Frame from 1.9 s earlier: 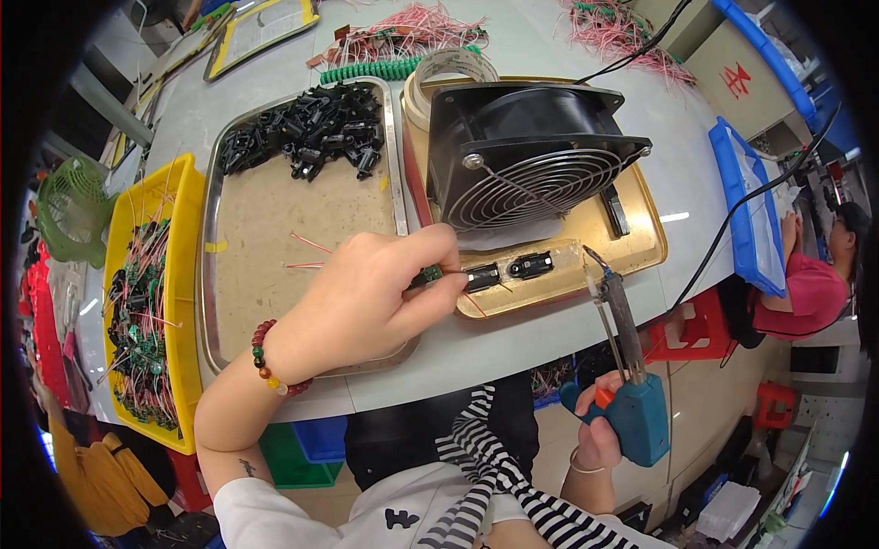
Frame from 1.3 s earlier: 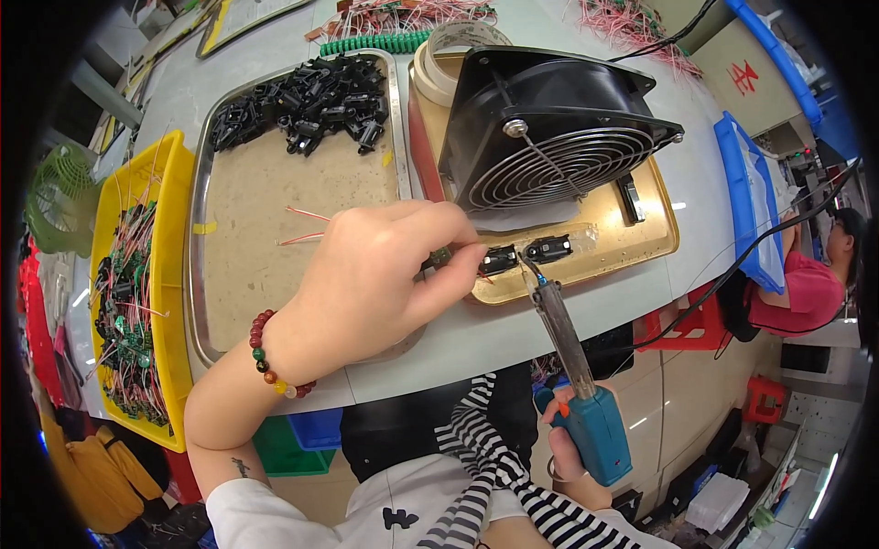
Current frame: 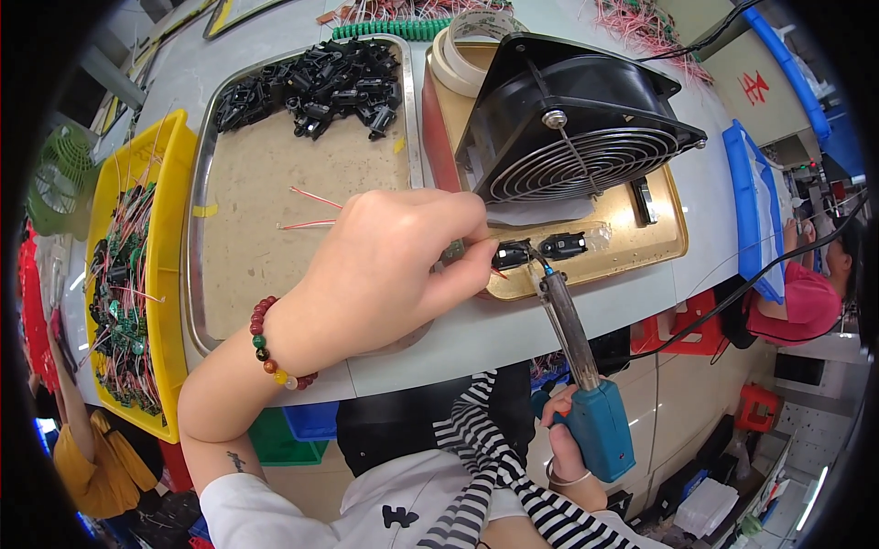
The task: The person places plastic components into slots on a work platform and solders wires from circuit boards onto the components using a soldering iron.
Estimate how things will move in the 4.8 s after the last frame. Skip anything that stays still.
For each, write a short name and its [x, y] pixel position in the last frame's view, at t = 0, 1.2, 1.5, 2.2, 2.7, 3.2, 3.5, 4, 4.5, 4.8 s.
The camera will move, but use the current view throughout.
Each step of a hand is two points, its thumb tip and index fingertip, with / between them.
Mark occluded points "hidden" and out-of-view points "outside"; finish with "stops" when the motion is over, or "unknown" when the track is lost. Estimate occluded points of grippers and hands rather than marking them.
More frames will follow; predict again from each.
teal soldering gun: [589, 388] [611, 390] [609, 389] [591, 387] [588, 385] [587, 385] [615, 392] [620, 387] [630, 374] [649, 362]
green circuit board with wires: [452, 251] [449, 242] [448, 230] [446, 201] [447, 200] [446, 200] [448, 201] [444, 199] [448, 237] [408, 279]
black plastic component: [511, 254] [511, 254] [511, 254] [511, 254] [511, 254] [511, 254] [511, 254] [511, 254] [511, 254] [540, 305]
left hand: [474, 247]/[463, 243] [478, 261]/[477, 243] [452, 254]/[471, 245] [444, 259]/[446, 251] [444, 265]/[447, 258] [444, 263]/[446, 256] [444, 265]/[449, 255] [440, 263]/[442, 256] [449, 245]/[416, 220] [410, 303]/[369, 283]
right hand: [552, 422]/[557, 406] [566, 432]/[586, 385] [566, 431]/[585, 383] [560, 417]/[574, 396] [556, 416]/[570, 398] [555, 413]/[570, 397] [574, 428]/[584, 387] [584, 426]/[593, 381] [595, 419]/[609, 368] [617, 405]/[627, 362]

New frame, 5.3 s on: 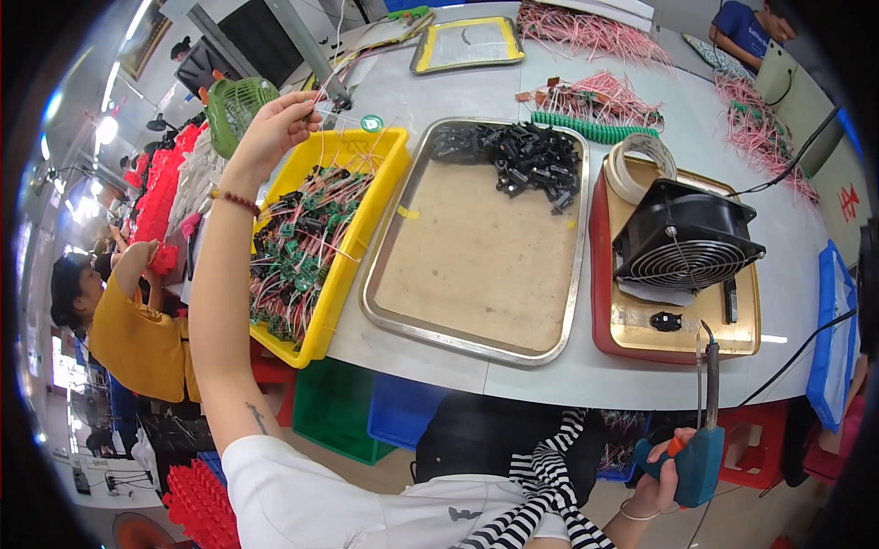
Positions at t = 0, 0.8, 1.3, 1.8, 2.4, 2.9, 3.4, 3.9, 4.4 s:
green circuit board with wires: [319, 115] [297, 192] hidden hidden hidden hidden hidden hidden hidden
black plastic component: hidden hidden hidden [522, 206] [550, 236] [579, 269] [623, 317] stops
left hand: [308, 105]/[318, 98] [291, 189]/[282, 196] [399, 149]/[388, 146] [510, 215]/[507, 205] [539, 263]/[543, 254] [570, 280]/[575, 265] [608, 326]/[620, 312] [604, 312]/[610, 307] [525, 115]/[520, 112]
right hand: [668, 462]/[686, 429] [664, 455]/[684, 418] [662, 463]/[684, 429] [670, 468]/[689, 438] [672, 471]/[693, 439] [673, 472]/[692, 442] [671, 469]/[691, 441] [673, 468]/[691, 439] [674, 474]/[695, 446]

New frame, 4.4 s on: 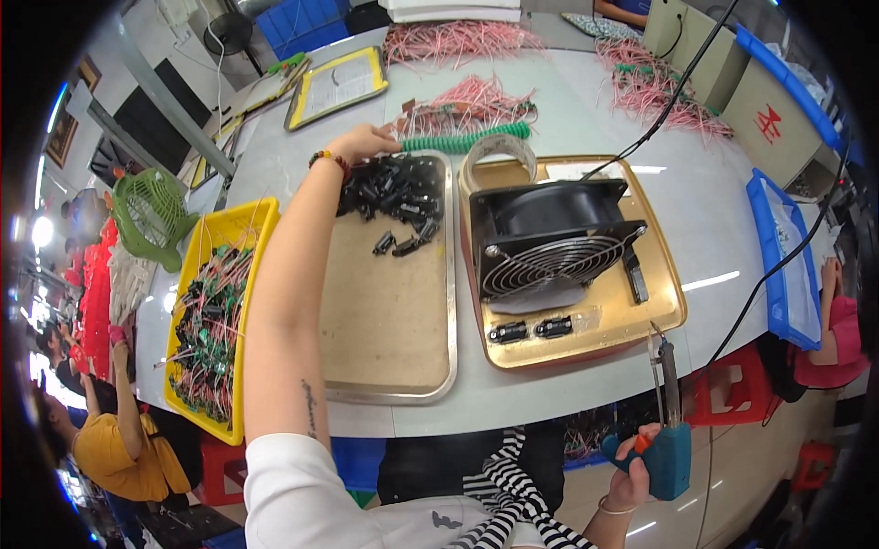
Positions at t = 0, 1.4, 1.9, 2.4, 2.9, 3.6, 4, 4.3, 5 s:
teal soldering gun: [670, 425] [675, 424] [675, 421] [674, 419] [673, 428] [614, 443] [592, 448] [595, 447] [600, 443]
green circuit board with wires: hidden [331, 323] [329, 336] [323, 345] [413, 336] [459, 334] hidden hidden hidden
left hand: [394, 143]/[391, 141] [350, 334]/[346, 321] [340, 348]/[331, 337] [327, 352]/[325, 347] [451, 346]/[454, 345] [489, 325]/[493, 316] stops
right hand: [636, 463]/[653, 427] [639, 461]/[655, 425] [640, 458]/[656, 424] [638, 457]/[654, 422] [638, 464]/[655, 428] [580, 470]/[595, 447] [557, 473]/[571, 457] stops

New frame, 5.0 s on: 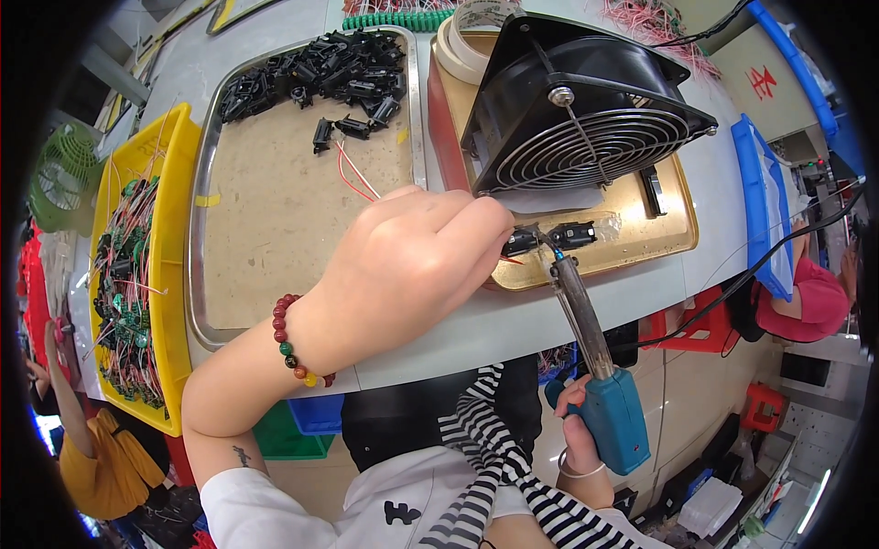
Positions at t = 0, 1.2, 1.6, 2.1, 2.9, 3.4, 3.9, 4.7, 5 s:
teal soldering gun: [604, 377] [622, 380] [617, 384] [600, 380] [598, 376] [599, 378] [628, 384] [622, 369] [648, 365]
green circuit board with wires: hidden [456, 263] [455, 229] [454, 185] [451, 183] [448, 184] [454, 203] [463, 236] [507, 290]
left hand: [482, 237]/[488, 230] [492, 259]/[497, 236] [458, 252]/[474, 244] [445, 247]/[450, 245] stops
right hand: [563, 412]/[570, 395] [579, 422]/[594, 377] [579, 420]/[590, 379] [565, 414]/[580, 389] [564, 407]/[577, 388] [564, 410]/[579, 386] [587, 422]/[598, 377] [598, 409]/[600, 375] [615, 410]/[622, 362]

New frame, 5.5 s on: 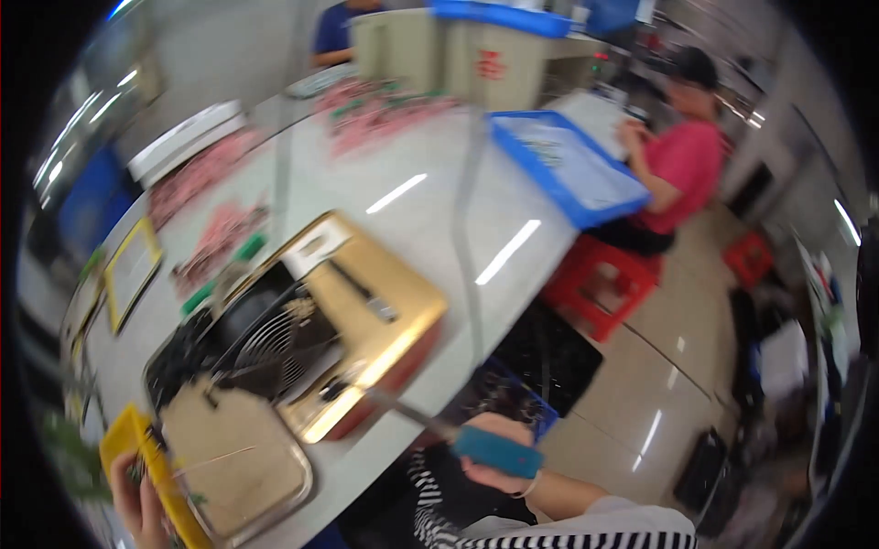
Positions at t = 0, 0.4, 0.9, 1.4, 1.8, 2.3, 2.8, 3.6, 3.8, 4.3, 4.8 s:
teal soldering gun: [460, 438] [498, 419] [518, 391] [510, 394] [516, 394] [526, 397] [536, 388] [527, 385] [533, 387] [534, 395] [533, 385]
green circuit board with wires: [172, 476] [161, 453] [114, 440] [132, 480] hidden hidden hidden hidden hidden hidden hidden
circuit board with pink wires: hidden hidden hidden hidden hidden hidden hidden [155, 300] [119, 287] [126, 280] [188, 297]
left hand: [143, 478]/[133, 454] [134, 442]/[133, 441] [103, 424]/[106, 431] [128, 473]/[126, 486] [123, 426]/[119, 432] [227, 365]/[217, 362] [212, 288]/[210, 292] [133, 296]/[139, 305] [132, 290]/[137, 293] [119, 265]/[123, 265] [169, 287]/[167, 289]
right hand: [467, 461]/[464, 440] [485, 458]/[484, 423] [516, 441]/[504, 401] [505, 444]/[495, 403] [503, 444]/[502, 401] [514, 444]/[516, 403] [522, 434]/[526, 393] stops

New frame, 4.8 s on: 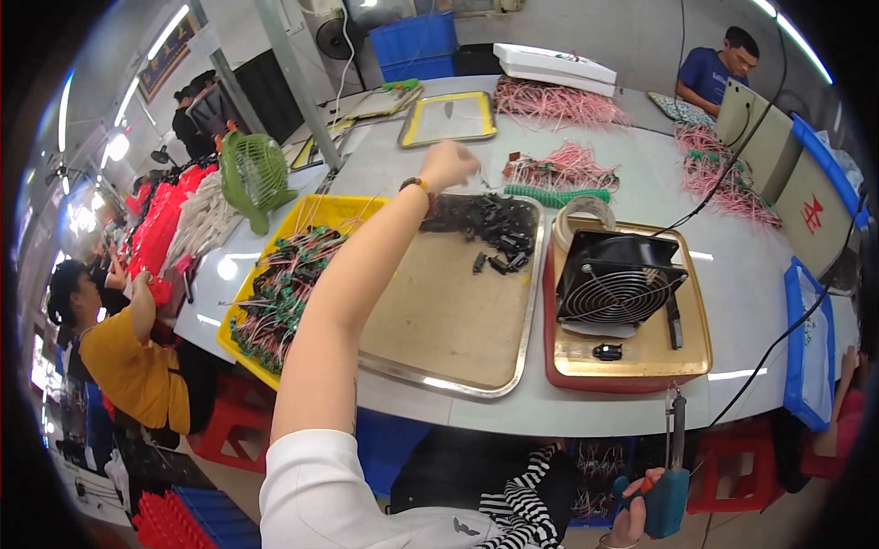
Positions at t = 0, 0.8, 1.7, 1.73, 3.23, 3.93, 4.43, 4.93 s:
teal soldering gun: [673, 469] [673, 473] [679, 473] [680, 472] [695, 474] stops
circuit board with pink wires: [482, 180] [451, 128] [428, 199] [424, 199] [508, 161] stops
left hand: [473, 159]/[467, 159] [436, 110]/[433, 112] [421, 188]/[413, 185] [430, 176]/[422, 175] [503, 154]/[507, 155] [501, 155]/[508, 154] [504, 153]/[510, 156] [504, 150]/[510, 149]
right hand: [636, 498]/[657, 472] [631, 501]/[659, 474] [639, 496]/[666, 473] [640, 494]/[667, 471] [652, 492]/[679, 473] stops

